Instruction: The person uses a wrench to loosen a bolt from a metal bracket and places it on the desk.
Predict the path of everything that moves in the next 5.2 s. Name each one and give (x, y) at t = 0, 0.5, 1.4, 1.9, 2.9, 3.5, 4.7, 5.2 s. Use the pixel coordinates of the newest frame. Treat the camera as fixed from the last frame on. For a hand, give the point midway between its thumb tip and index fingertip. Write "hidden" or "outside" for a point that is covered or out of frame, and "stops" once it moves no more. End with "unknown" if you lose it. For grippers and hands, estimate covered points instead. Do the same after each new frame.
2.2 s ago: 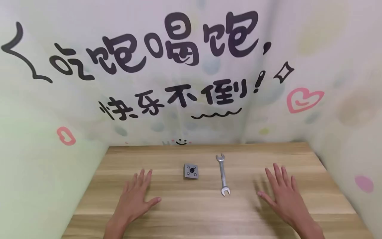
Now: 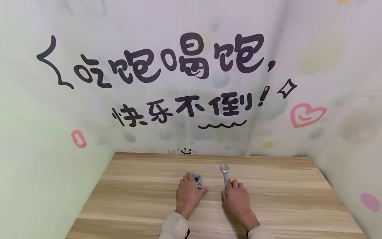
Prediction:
silver open-end wrench: (226, 185) (226, 185) (232, 186) (226, 183) (221, 185) (217, 188) (212, 190) (213, 189)
right hand: (225, 186) (226, 191) (231, 184) (224, 183) (219, 186) (216, 190) (211, 191) (212, 192)

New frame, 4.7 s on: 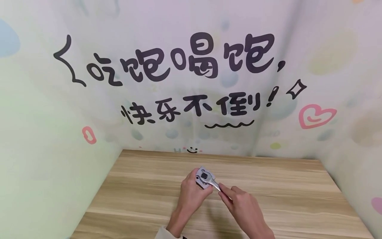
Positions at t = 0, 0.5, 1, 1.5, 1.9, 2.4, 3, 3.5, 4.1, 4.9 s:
silver open-end wrench: (219, 189) (220, 188) (223, 189) (223, 189) (223, 190) (221, 189) (218, 190) (219, 190) (224, 191) (251, 184)
black hex bolt: (204, 176) (204, 177) (205, 179) (205, 182) (205, 184) (202, 180) (201, 176) (202, 178) (204, 185) (200, 180)
left hand: (205, 177) (205, 178) (208, 181) (207, 183) (205, 185) (205, 181) (201, 176) (203, 178) (204, 185) (203, 180)
right hand: (218, 190) (219, 191) (222, 191) (222, 191) (222, 191) (220, 188) (214, 189) (217, 189) (219, 191) (249, 182)

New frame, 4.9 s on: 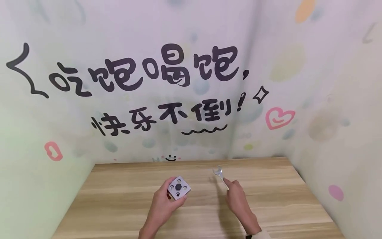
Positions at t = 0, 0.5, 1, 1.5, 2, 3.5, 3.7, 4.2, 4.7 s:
square metal bracket: (178, 189) (183, 190) (187, 189) (188, 189) (191, 188) stops
black hex bolt: (178, 187) (182, 188) (186, 188) (188, 187) (192, 187) stops
left hand: (181, 186) (185, 188) (189, 187) (191, 187) (195, 187) stops
right hand: (226, 184) (229, 188) (230, 190) (223, 183) (194, 187) stops

